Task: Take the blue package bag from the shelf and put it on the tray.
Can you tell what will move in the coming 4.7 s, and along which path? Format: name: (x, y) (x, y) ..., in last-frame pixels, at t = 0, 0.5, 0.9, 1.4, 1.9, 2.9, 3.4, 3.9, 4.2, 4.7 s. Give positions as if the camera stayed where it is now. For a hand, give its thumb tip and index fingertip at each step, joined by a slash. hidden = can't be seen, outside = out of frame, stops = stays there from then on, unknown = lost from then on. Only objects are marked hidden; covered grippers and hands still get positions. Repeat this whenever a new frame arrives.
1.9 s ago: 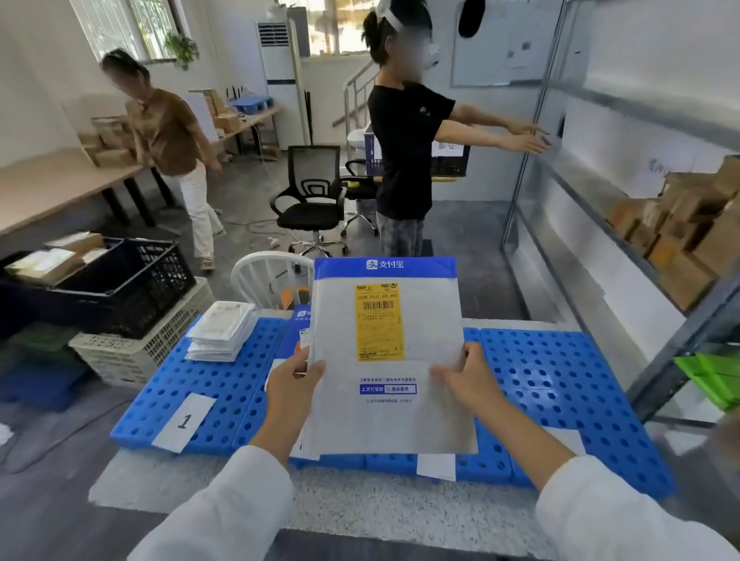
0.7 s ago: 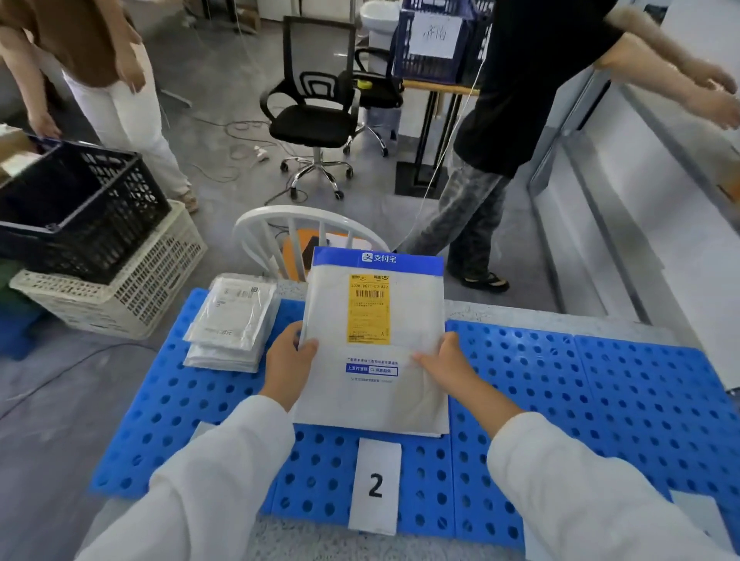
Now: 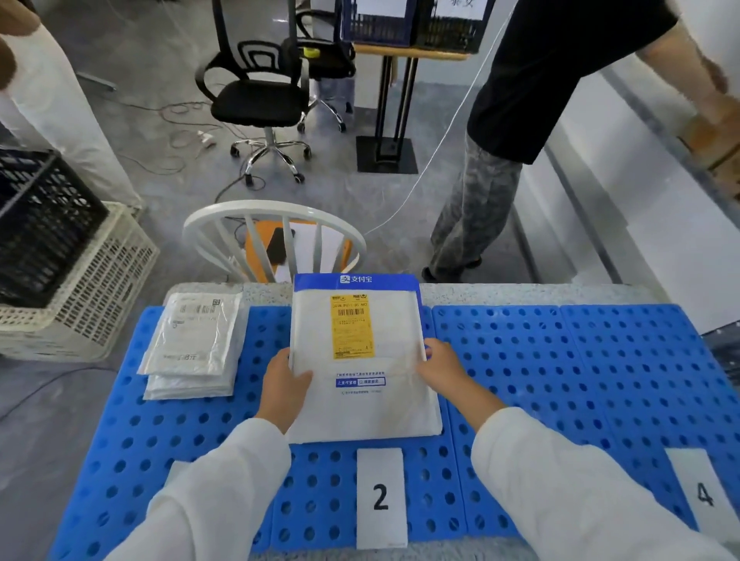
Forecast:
white and blue mailer bundle with yellow label: (361, 357) (391, 398) stops
left hand: (311, 369)/(303, 352) (382, 344)/(377, 313) (606, 358)/(603, 310) outside unknown
right hand: (414, 358)/(417, 347) (454, 377)/(460, 366) (656, 387)/(671, 363) outside unknown

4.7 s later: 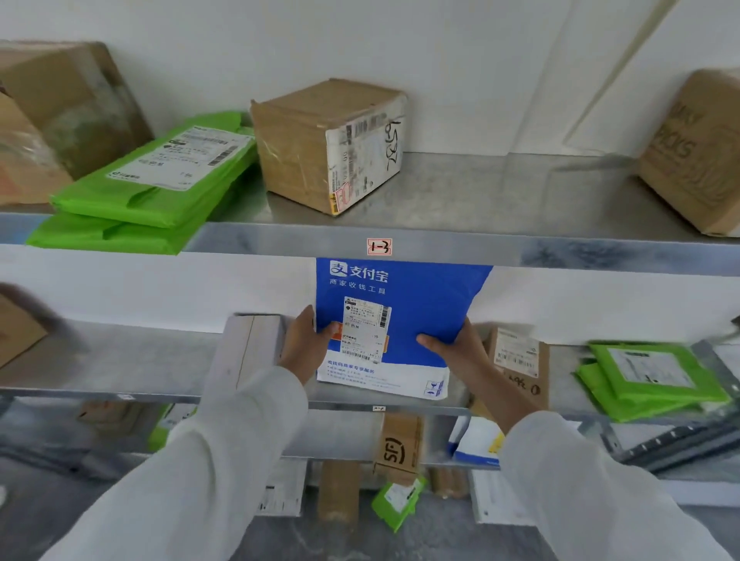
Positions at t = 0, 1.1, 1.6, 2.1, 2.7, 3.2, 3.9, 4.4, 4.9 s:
blue mailer bundle with white label: (391, 326) outside hidden hidden hidden hidden hidden hidden hidden
left hand: (337, 320)/(331, 314) outside unknown
right hand: (414, 337)/(431, 315) outside unknown

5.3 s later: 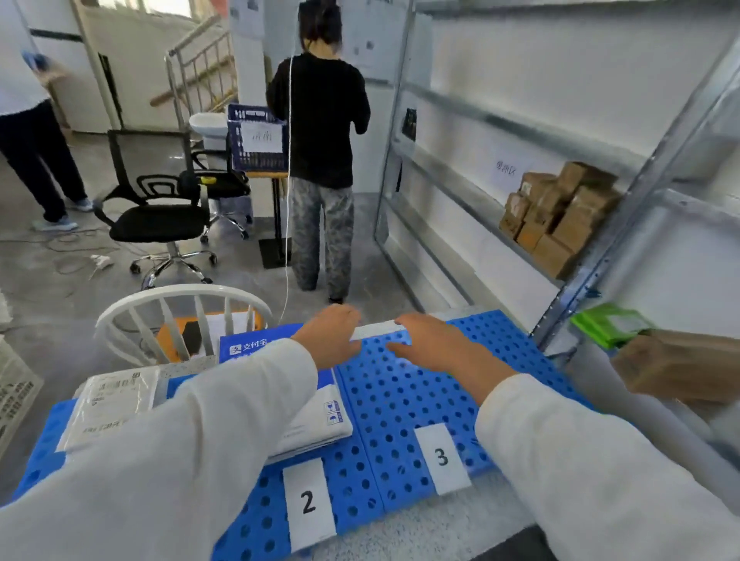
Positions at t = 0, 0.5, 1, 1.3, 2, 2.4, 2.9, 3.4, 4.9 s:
left hand: (362, 337)/(360, 317) outside outside unknown
right hand: (387, 342)/(399, 322) outside outside unknown

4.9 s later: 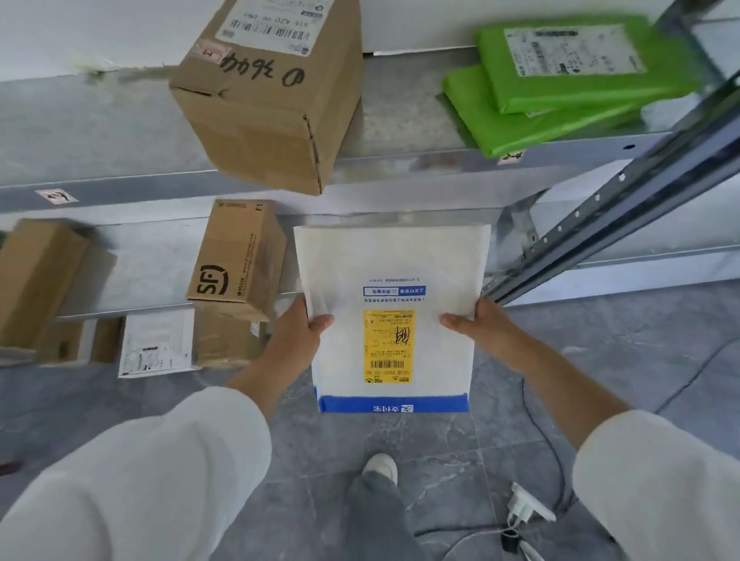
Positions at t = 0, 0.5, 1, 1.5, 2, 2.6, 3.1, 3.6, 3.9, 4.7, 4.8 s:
white and blue mailer bundle with scribbled yellow label: (392, 319) (386, 456) hidden hidden hidden hidden hidden hidden hidden hidden hidden
left hand: (329, 316)/(323, 301) (233, 504)/(230, 471) unknown
right hand: (435, 319)/(437, 307) (470, 453)/(463, 432) unknown

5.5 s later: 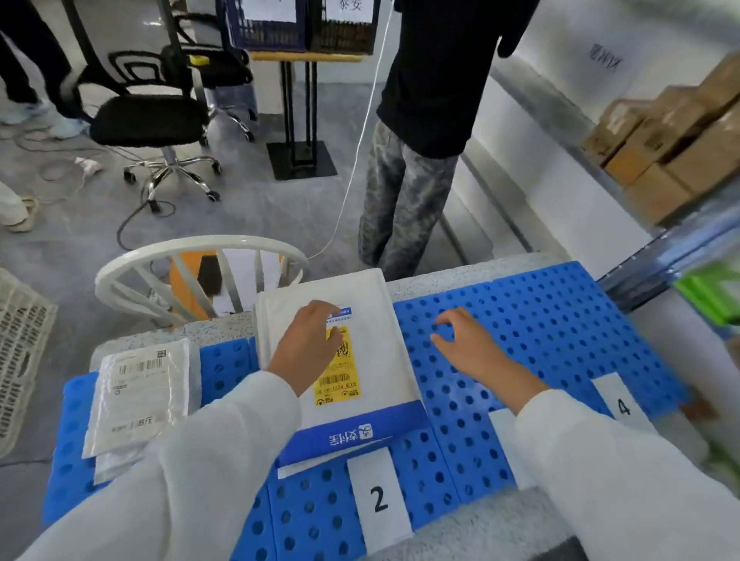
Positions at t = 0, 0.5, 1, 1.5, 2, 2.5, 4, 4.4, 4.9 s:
white and blue mailer bundle with yellow label marked 陈: (638, 469) (638, 469) (638, 469) hidden hidden hidden (599, 429) (582, 428) (564, 436)
left hand: (336, 324)/(339, 308) (636, 382)/(630, 339) outside outside outside outside (578, 437)/(577, 422) (564, 414)/(559, 401) (549, 412)/(544, 412)
right hand: (432, 332)/(436, 322) (669, 421)/(693, 388) outside outside outside outside (598, 434)/(609, 434) (598, 431)/(601, 433) (582, 439)/(576, 427)

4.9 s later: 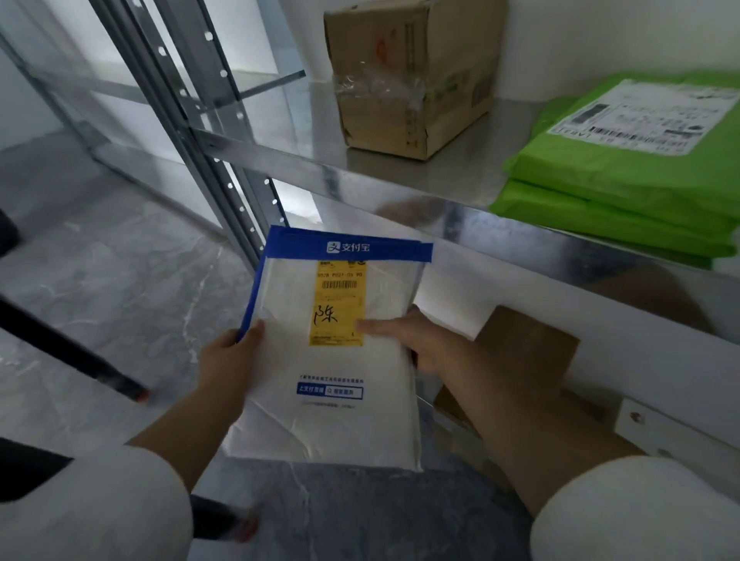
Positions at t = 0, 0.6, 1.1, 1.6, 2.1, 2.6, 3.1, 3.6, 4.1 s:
white and blue mailer bundle with yellow label marked 陈: (335, 349) (349, 391) outside hidden hidden hidden hidden hidden hidden
left hand: (262, 320)/(263, 329) (232, 343)/(244, 382) (72, 531)/outside unknown
right hand: (347, 323)/(367, 312) (393, 355)/(392, 353) outside/(461, 530) unknown

